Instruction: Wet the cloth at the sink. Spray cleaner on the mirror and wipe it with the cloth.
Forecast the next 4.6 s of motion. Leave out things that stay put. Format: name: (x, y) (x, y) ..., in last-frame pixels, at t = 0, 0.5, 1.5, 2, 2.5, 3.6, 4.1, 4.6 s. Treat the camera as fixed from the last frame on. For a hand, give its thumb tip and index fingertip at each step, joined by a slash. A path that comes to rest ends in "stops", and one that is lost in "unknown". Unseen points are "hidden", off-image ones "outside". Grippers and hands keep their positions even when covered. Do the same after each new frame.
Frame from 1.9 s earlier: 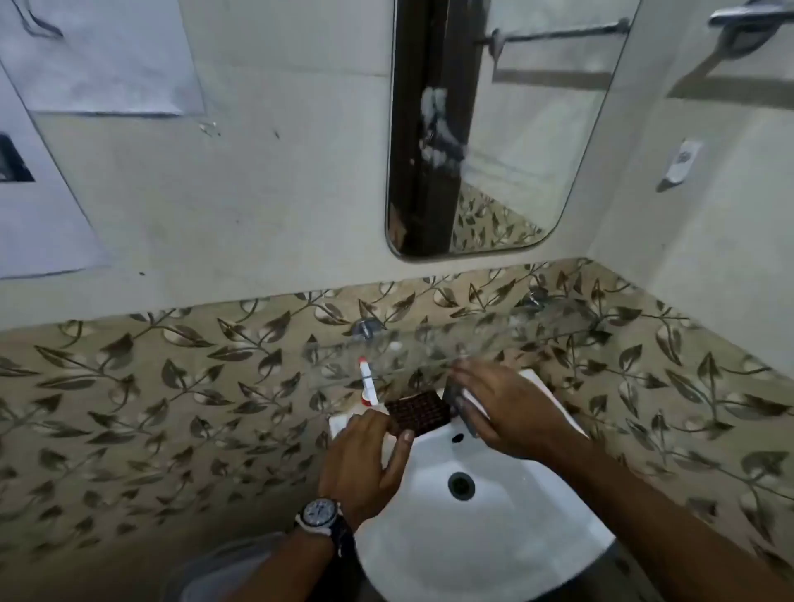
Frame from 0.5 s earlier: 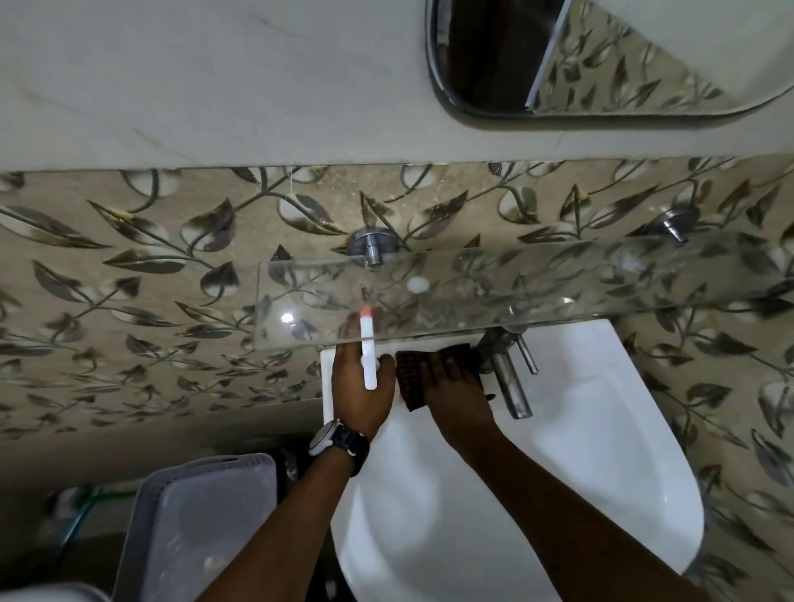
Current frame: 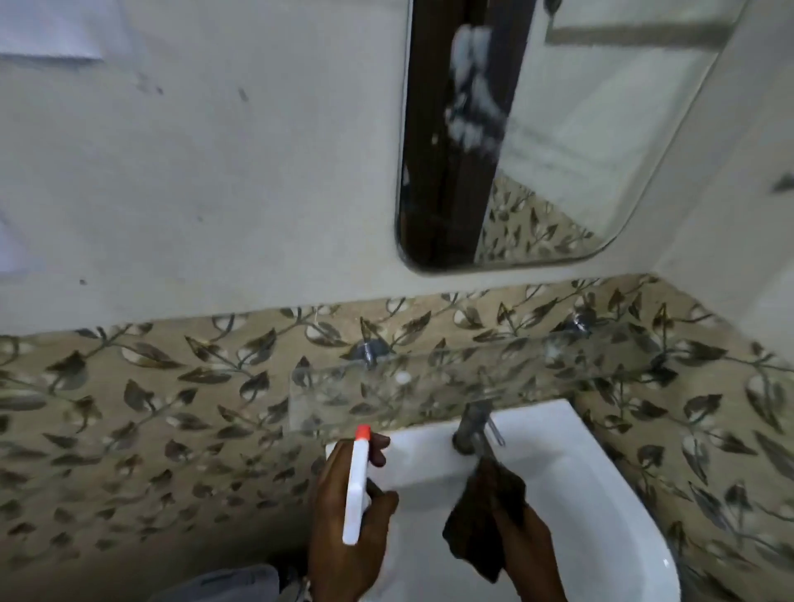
white spray bottle with red nozzle: (356, 509) (407, 272) (448, 141) (504, 206) (420, 262) (317, 86) (343, 108) (338, 86)
brown checkered cloth: (481, 519) (642, 364) hidden hidden hidden outside outside outside
left hand: (388, 501)/(393, 436) (458, 129)/(485, 82) outside outside (473, 99)/(488, 91) outside outside outside
right hand: (472, 496)/(473, 504) (637, 331)/(643, 330) unknown

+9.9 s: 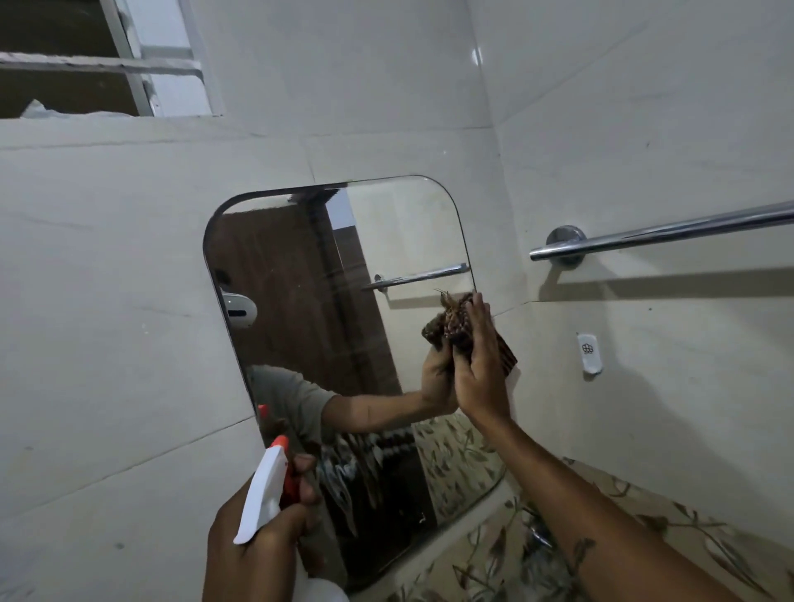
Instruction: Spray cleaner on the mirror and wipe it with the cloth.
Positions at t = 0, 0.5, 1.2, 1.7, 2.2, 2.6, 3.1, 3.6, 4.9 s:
brown checkered cloth: hidden hidden (342, 490) (309, 381) (358, 545) (391, 317) (453, 357) (413, 532) (367, 552)

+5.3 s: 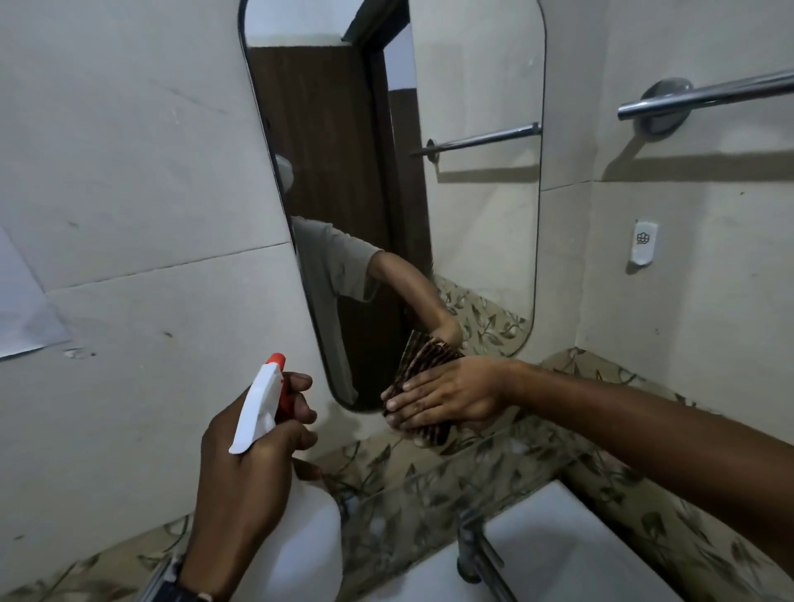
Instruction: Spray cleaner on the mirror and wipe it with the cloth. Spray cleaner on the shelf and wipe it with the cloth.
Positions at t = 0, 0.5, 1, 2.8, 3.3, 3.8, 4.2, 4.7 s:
white spray bottle with red nozzle: (293, 506) (368, 485) (392, 459) hidden (393, 436) (323, 512) outside outside
brown checkered cloth: (424, 391) (543, 344) (441, 321) (471, 245) (423, 245) (540, 256) (551, 393) (544, 536)
left hand: (306, 436)/(323, 391) (385, 417)/(401, 372) (398, 397)/(411, 341) unknown
right hand: (435, 415)/(395, 416) (546, 368)/(516, 370) (452, 329)/(442, 282) (475, 248)/(479, 224) (433, 250)/(433, 218) (558, 249)/(573, 237) (557, 368)/(558, 370) (550, 505)/(550, 493)

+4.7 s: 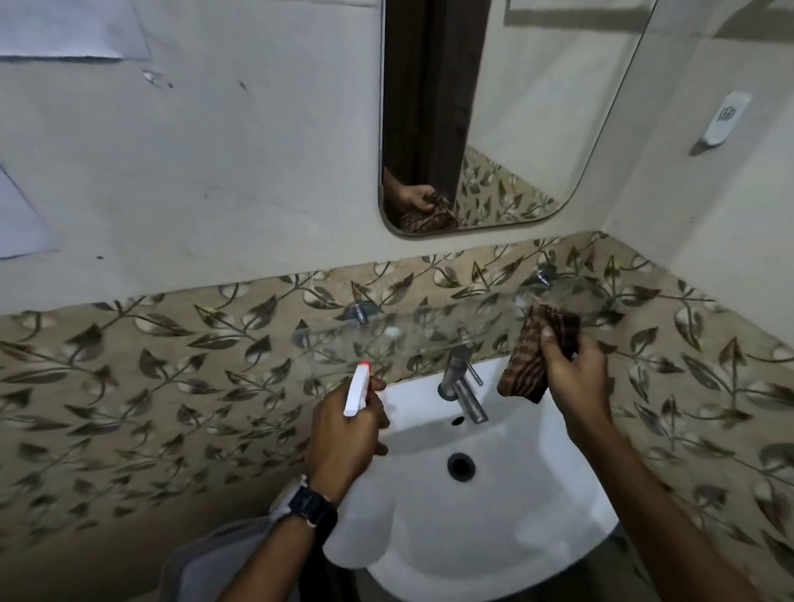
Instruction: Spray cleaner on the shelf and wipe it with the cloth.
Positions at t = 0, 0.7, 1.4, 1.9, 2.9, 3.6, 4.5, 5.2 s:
white spray bottle with red nozzle: (363, 490) (363, 506) (458, 489) (415, 463) (331, 455) (337, 461) (294, 472) (270, 509)
brown checkered cloth: (536, 353) (541, 379) (631, 396) (621, 322) (551, 295) (474, 304) (370, 331) (316, 355)
left hand: (376, 413)/(390, 407) (393, 424)/(406, 412) (504, 393)/(511, 405) (436, 389)/(457, 385) (336, 397)/(349, 358) (340, 399)/(355, 360) (292, 408)/(307, 361) (262, 440)/(277, 392)
right hand: (550, 330)/(550, 326) (550, 359)/(551, 352) (643, 374)/(644, 368) (617, 302)/(625, 289) (542, 301)/(552, 276) (477, 312)/(481, 300) (339, 350)/(364, 306) (295, 378)/(289, 355)

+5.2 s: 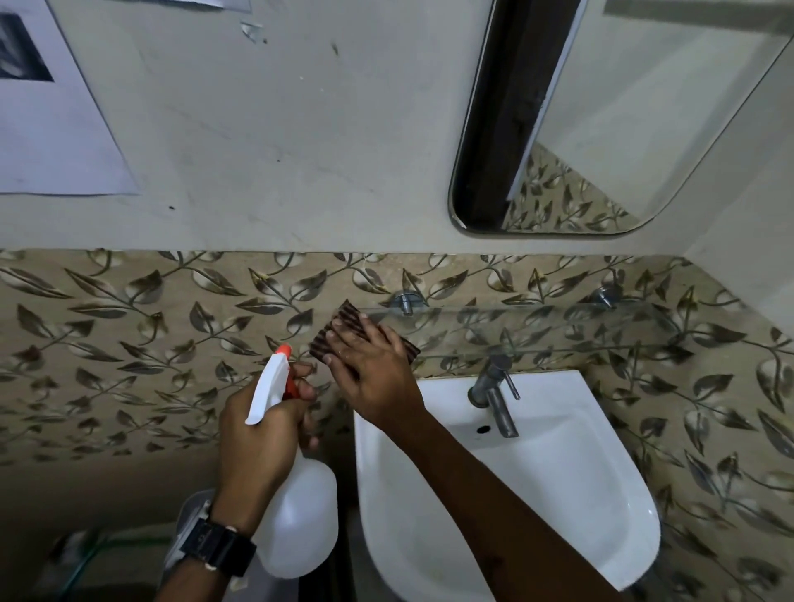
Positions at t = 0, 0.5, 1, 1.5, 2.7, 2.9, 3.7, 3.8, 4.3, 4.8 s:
white spray bottle with red nozzle: (295, 484) (317, 480) (383, 470) (422, 446) (460, 445) (453, 445) (466, 436) (447, 440) (336, 451) (298, 456)
brown checkered cloth: (357, 338) (379, 353) (459, 349) (509, 349) (526, 433) (597, 385) (571, 339) (544, 340) (427, 344) (438, 350)
left hand: (296, 414)/(319, 370) (316, 415)/(343, 380) (385, 406)/(407, 370) (428, 386)/(452, 360) (490, 407)/(509, 386) (477, 405)/(499, 381) (480, 399)/(503, 368) (458, 399)/(484, 368) (357, 406)/(376, 377) (321, 390)/(338, 359)
right hand: (333, 357)/(331, 332) (394, 368)/(363, 332) (464, 371)/(445, 333) (521, 372)/(499, 331) (537, 430)/(521, 400) (608, 379)/(598, 375) (630, 344)/(578, 319) (600, 341)/(549, 317) (475, 338)/(430, 321) (471, 356)/(446, 330)

